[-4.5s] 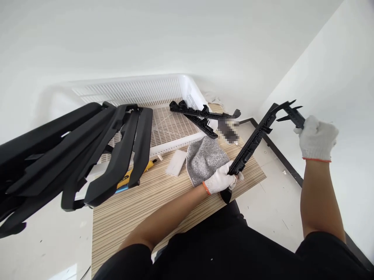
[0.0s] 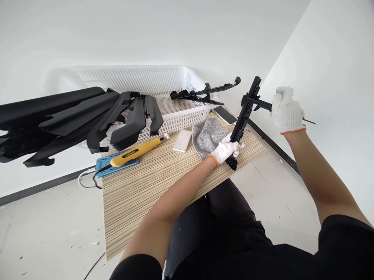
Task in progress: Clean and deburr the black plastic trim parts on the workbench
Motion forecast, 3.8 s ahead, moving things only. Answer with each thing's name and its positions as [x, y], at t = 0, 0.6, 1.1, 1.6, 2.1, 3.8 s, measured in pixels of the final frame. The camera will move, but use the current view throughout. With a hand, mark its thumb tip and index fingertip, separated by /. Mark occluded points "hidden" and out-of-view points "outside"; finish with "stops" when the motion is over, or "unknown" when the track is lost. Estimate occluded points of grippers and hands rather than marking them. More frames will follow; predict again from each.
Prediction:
right hand: [277, 98]/[278, 92] [275, 99]/[278, 93] [271, 99]/[279, 95] [274, 100]/[275, 98] [272, 102]/[276, 101] unknown

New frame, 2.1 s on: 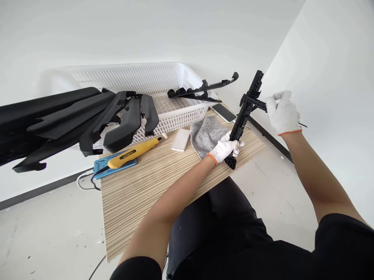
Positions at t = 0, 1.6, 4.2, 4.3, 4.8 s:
long black plastic trim part: [244, 116] [239, 117] [246, 101] [245, 103] [242, 105]
black caliper: [267, 108] hidden [257, 134] stops
left hand: [240, 144]/[239, 134] [237, 144]/[235, 135] [250, 151]/[238, 136] stops

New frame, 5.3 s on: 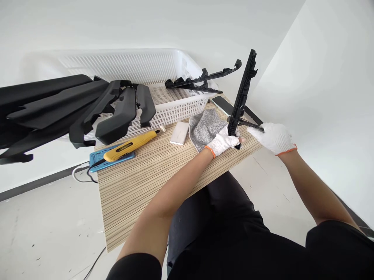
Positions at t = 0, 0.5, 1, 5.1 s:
long black plastic trim part: [243, 96] [244, 98] [244, 98] [252, 97]
left hand: [249, 142]/[237, 132] [250, 142]/[238, 132] [250, 142]/[238, 133] [228, 164]/[228, 154]

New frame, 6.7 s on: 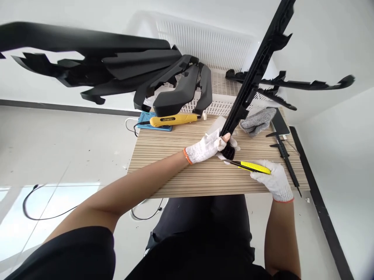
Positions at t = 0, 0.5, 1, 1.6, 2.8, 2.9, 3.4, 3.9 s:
long black plastic trim part: [256, 74] [239, 86] [239, 90] [236, 95] stops
yellow utility knife: [250, 166] [255, 168] [251, 166] hidden [257, 164] [252, 168] [255, 165] [257, 166]
left hand: [238, 141]/[236, 141] [234, 137]/[236, 138] [231, 129]/[229, 142] [230, 133]/[229, 144] [232, 133]/[227, 144] [232, 133]/[227, 144] [232, 133]/[227, 144] [232, 132]/[230, 142]

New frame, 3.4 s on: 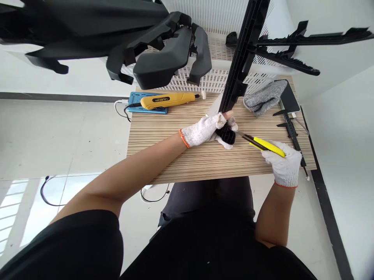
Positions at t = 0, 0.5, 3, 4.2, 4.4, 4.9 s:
long black plastic trim part: [243, 58] [243, 60] [239, 62] [232, 62] [227, 62] [224, 63]
left hand: [238, 109]/[231, 124] [238, 109]/[235, 121] [241, 125]/[233, 122] [234, 114]/[236, 119] [233, 119]/[235, 121] [231, 111]/[236, 120]

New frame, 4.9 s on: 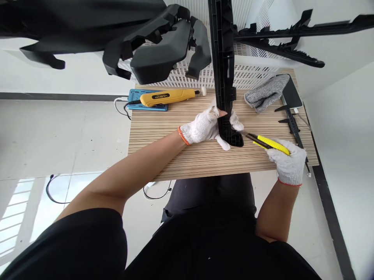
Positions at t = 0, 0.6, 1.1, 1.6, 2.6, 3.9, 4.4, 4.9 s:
long black plastic trim part: [224, 57] [229, 59] [230, 61] [234, 63] [231, 67] [242, 74] stops
yellow utility knife: [268, 142] [257, 140] [253, 142] [254, 142] [257, 141] [254, 145] stops
left hand: [232, 107]/[236, 116] [235, 98]/[241, 113] [235, 95]/[245, 114] [236, 102]/[245, 113] [233, 95]/[242, 122] [237, 104]/[239, 125] [240, 108]/[237, 132] [240, 106]/[239, 129]
right hand: [264, 150]/[269, 142] [254, 145]/[259, 137] [253, 147]/[258, 139] unknown

